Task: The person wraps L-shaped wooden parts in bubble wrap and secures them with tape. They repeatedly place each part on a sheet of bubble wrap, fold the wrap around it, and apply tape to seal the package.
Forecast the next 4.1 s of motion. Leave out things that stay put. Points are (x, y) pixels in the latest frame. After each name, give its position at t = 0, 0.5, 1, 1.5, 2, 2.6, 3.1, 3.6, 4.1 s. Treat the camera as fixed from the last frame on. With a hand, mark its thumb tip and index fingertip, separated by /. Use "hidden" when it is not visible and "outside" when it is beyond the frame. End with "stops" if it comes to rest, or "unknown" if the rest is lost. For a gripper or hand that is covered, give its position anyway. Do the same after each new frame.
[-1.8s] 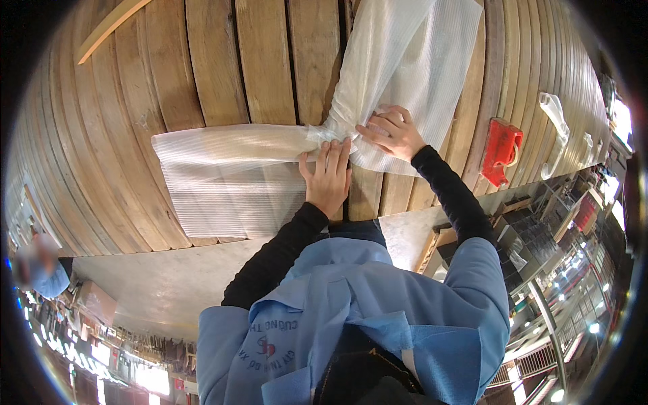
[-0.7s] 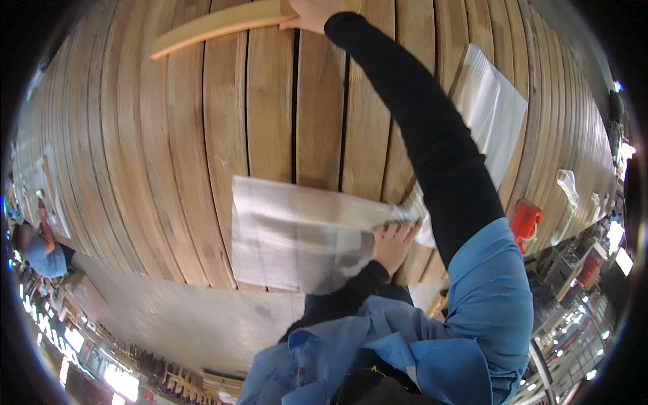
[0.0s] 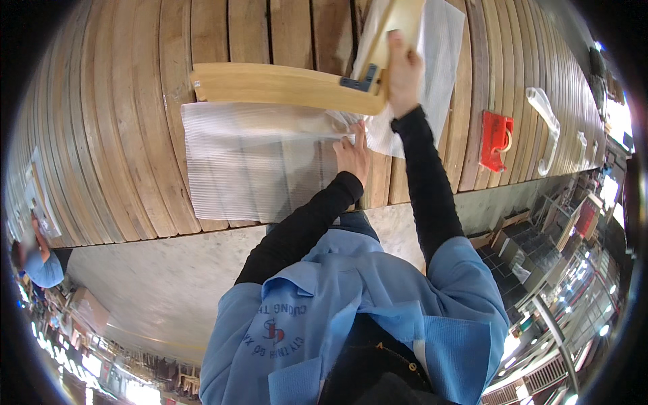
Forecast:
L-shaped wooden part: (339, 93) (345, 113) (351, 116) (356, 128) (320, 130) (320, 130) (295, 119) (354, 115) (378, 86)
white foam wrap sheet: (265, 160) (265, 160) (265, 160) (265, 160) (265, 160) (281, 141) (273, 88) (199, 100) (229, 160)
left hand: (354, 148)/(358, 121) (359, 157)/(358, 136) (317, 123)/(320, 94) (320, 137)/(322, 110) (283, 210)/(276, 186) (229, 144)/(228, 138) (217, 35)/(201, 22) (309, 108)/(274, 97) (280, 105)/(273, 80)
right hand: (394, 34)/(384, 40) (374, 66)/(375, 81) (370, 66)/(375, 85) (363, 82)/(376, 94) (328, 186)/(335, 166) (391, 139)/(396, 129) (296, 130)/(298, 106) (306, 142)/(309, 95) (336, 157)/(309, 126)

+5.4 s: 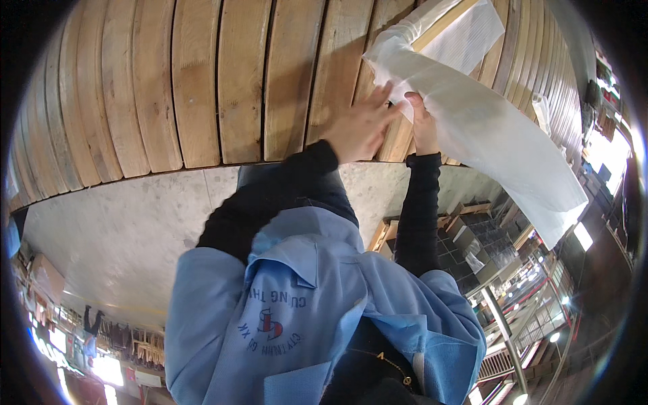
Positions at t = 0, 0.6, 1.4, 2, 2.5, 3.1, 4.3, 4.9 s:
L-shaped wooden part: (425, 40) (422, 42) (487, 85) (486, 86) (477, 83) (480, 87) (448, 72) (440, 56)
white foam wrap sheet: (491, 137) (482, 140) (338, 37) (360, 60) (346, 32) outside (310, 25) (320, 35)
white foam wrap sheet: (461, 35) (461, 35) (461, 35) (461, 35) (461, 35) (461, 35) (461, 35) (463, 76)
left hand: (374, 139)/(391, 112) (372, 109)/(371, 78) (446, 92)/(434, 51) (467, 68)/(449, 60) (458, 46)/(441, 54) (444, 78)/(445, 46) (335, 29)/(316, 30) (335, 49)/(363, 22)
right hand: (407, 93)/(403, 89) (404, 91)/(402, 88) (483, 110)/(493, 93) (497, 136)/(486, 132) (474, 139)/(471, 141) (439, 110)/(446, 112) (363, 88)/(393, 47) (484, 109)/(480, 107)

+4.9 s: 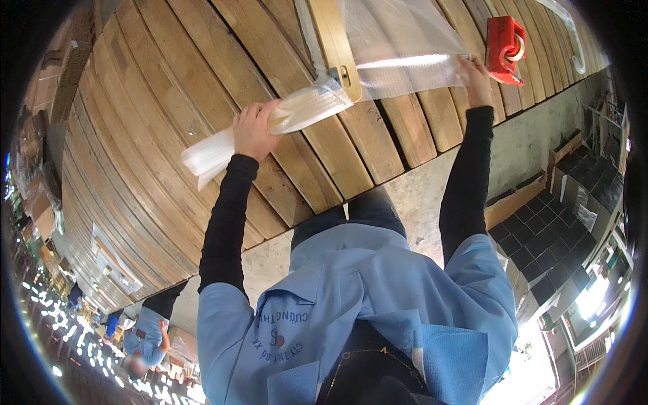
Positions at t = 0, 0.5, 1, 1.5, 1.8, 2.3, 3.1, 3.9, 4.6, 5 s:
L-shaped wooden part: (342, 69) (334, 69) (328, 73) (318, 67) (317, 64) (301, 68) (314, 29) (309, 41) (235, 75) (189, 58)
white foam wrap sheet: (275, 119) (267, 127) (262, 122) (267, 117) (263, 123) (198, 157) (223, 106) (220, 128) (194, 137) (178, 153)
white foam wrap sheet: (400, 49) (397, 71) (397, 71) (379, 68) (339, 43) (284, 39) outside outside outside hidden
left hand: (279, 133)/(275, 102) (271, 134)/(269, 104) (259, 135)/(259, 103) (265, 131)/(260, 102) (264, 134)/(251, 106) (280, 33)/(278, 24) (308, 10)/(280, 19) (280, 13)/(291, 30) (220, 91)/(249, 61) (221, 78)/(226, 48)
right hand: (454, 55)/(454, 56) (430, 90)/(447, 82) (333, 131)/(337, 106) (435, 68)/(452, 71) (353, 20)/(353, 10) (230, 117)/(230, 102) outside (293, 4)/(302, 20) (283, 29)/(271, 2) (235, 39)/(216, 17)

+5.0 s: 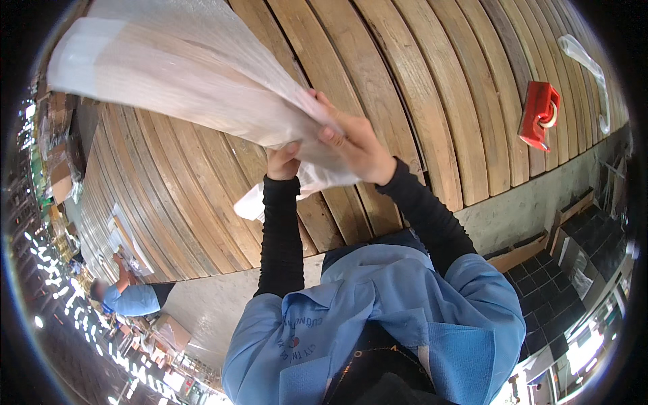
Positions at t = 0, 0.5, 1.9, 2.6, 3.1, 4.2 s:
L-shaped wooden part: (268, 119) (309, 106) (304, 118) (297, 100) (369, 297) (278, 194)
white foam wrap sheet: (253, 202) (270, 233) (331, 205) (325, 197) (376, 199) hidden
white foam wrap sheet: (197, 81) (236, 50) (219, 97) (212, 65) (327, 334) (245, 197)
left hand: (293, 143)/(295, 105) (364, 133)/(344, 112) (327, 123)/(288, 101) (334, 113)/(301, 88) (299, 349)/(293, 357) (192, 247)/(158, 250)
right hand: (318, 127)/(301, 96) (332, 145)/(340, 117) (479, 146)/(475, 141) (340, 125)/(357, 115) (379, 245)/(319, 248) (330, 223)/(314, 213)

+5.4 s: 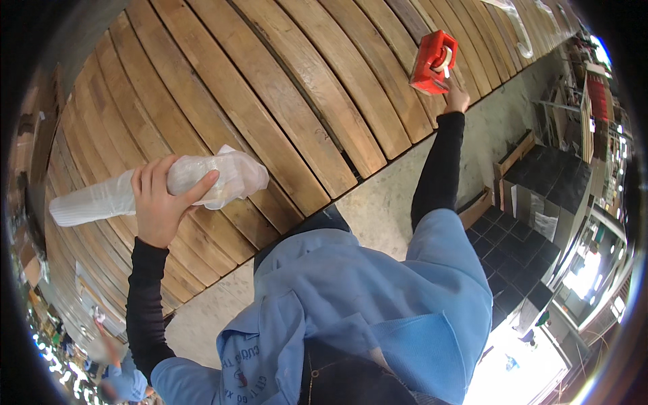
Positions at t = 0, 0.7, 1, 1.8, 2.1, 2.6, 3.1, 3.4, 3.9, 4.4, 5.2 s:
L-shaped wooden part: (192, 182) (187, 183) (186, 189) (212, 85) (199, 103) stops
white foam wrap sheet: (238, 174) (236, 182) (233, 182) (257, 129) (247, 151) stops
white foam wrap sheet: (132, 192) (134, 197) (131, 207) (184, 108) (156, 143) stops
red tape dispenser: (433, 63) (433, 63) (433, 63) (431, 56) (391, 86) (207, 328) (152, 331) (127, 313) (110, 291) (114, 269) (115, 303)
left hand: (191, 202)/(213, 173) (201, 196)/(226, 171) (191, 205)/(207, 182) (183, 105)/(166, 72) (181, 247)/(169, 243) (257, 293)/(250, 291) (266, 402)/(266, 404) outside outside outside (116, 330)/(114, 328)
right hand: (442, 76)/(444, 81) (243, 156)/(252, 173) (277, 184)/(290, 199) (421, 65)/(448, 94) (406, 97)/(408, 104) (224, 304)/(233, 285) (154, 322)/(156, 309) (129, 311)/(134, 293) (125, 294)/(126, 287) (143, 281)/(147, 278) (123, 305)/(128, 304)

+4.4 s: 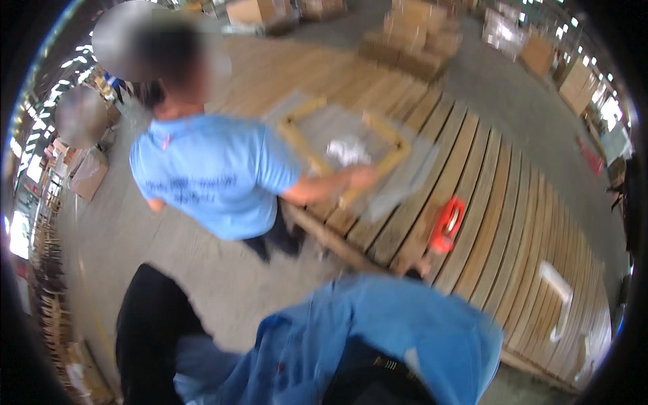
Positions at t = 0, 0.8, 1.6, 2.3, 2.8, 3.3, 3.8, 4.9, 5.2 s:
red tape dispenser: (448, 225) (427, 225) (420, 221) stops
L-shaped wooden part: (294, 132) (294, 132) (291, 112) (342, 77) (344, 84) stops
L-shaped wooden part: (395, 154) (395, 154) (395, 154) (409, 183) (419, 172) (359, 142) (347, 224) (318, 269) (349, 201)
white foam wrap sheet: (309, 132) (309, 132) (309, 132) (309, 132) (309, 132) (309, 132) (309, 132) (311, 162) (303, 174)
left hand: outside (313, 185)/(312, 179) (279, 122)/(288, 129) (341, 71)/(342, 75) (350, 92)/(352, 86) (311, 140)/(328, 135) (310, 133)/(324, 140) (335, 187)/(339, 165) (317, 203)/(310, 175)
right hand: (413, 256)/(424, 264) (417, 235)/(433, 250) (315, 140)/(324, 133) (380, 169)/(399, 172) (386, 153)/(400, 155) (322, 130)/(330, 119) (332, 153)/(341, 162) (354, 190)/(354, 198) (376, 170)/(372, 176)

